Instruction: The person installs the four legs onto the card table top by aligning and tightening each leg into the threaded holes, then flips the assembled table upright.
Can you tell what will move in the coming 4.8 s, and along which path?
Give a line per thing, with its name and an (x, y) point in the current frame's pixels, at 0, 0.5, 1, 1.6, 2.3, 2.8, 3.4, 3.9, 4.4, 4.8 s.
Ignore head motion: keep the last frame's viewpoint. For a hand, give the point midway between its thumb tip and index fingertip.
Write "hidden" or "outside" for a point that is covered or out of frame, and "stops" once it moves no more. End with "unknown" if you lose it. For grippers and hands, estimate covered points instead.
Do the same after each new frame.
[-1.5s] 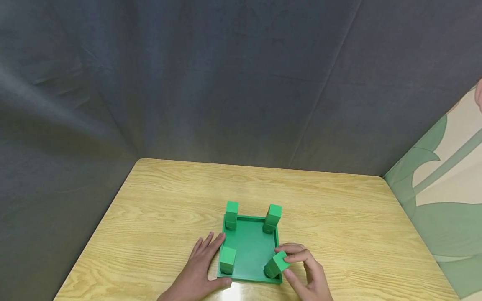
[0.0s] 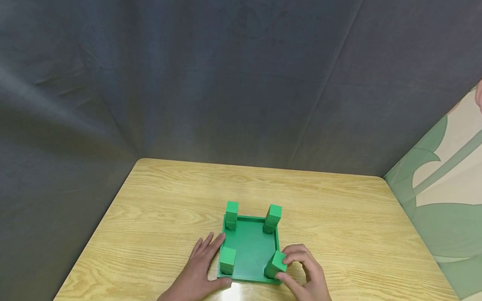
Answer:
right hand: (285, 268) (287, 266) (286, 266) (284, 265) (285, 259) (283, 259) (281, 261) (280, 263) stops

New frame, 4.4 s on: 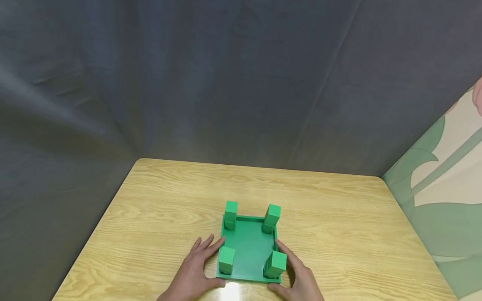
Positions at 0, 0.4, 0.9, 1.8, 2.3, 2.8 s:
green square table top with legs: (249, 248) (248, 247) (251, 241) (259, 242) (265, 250) (260, 253)
green table leg: (275, 264) (274, 261) (273, 254) (291, 265) (300, 260) (290, 233)
left hand: (232, 261) (232, 259) (233, 254) (237, 259) (235, 253) (228, 252)
right hand: (277, 264) (275, 262) (279, 257) (289, 265) unknown

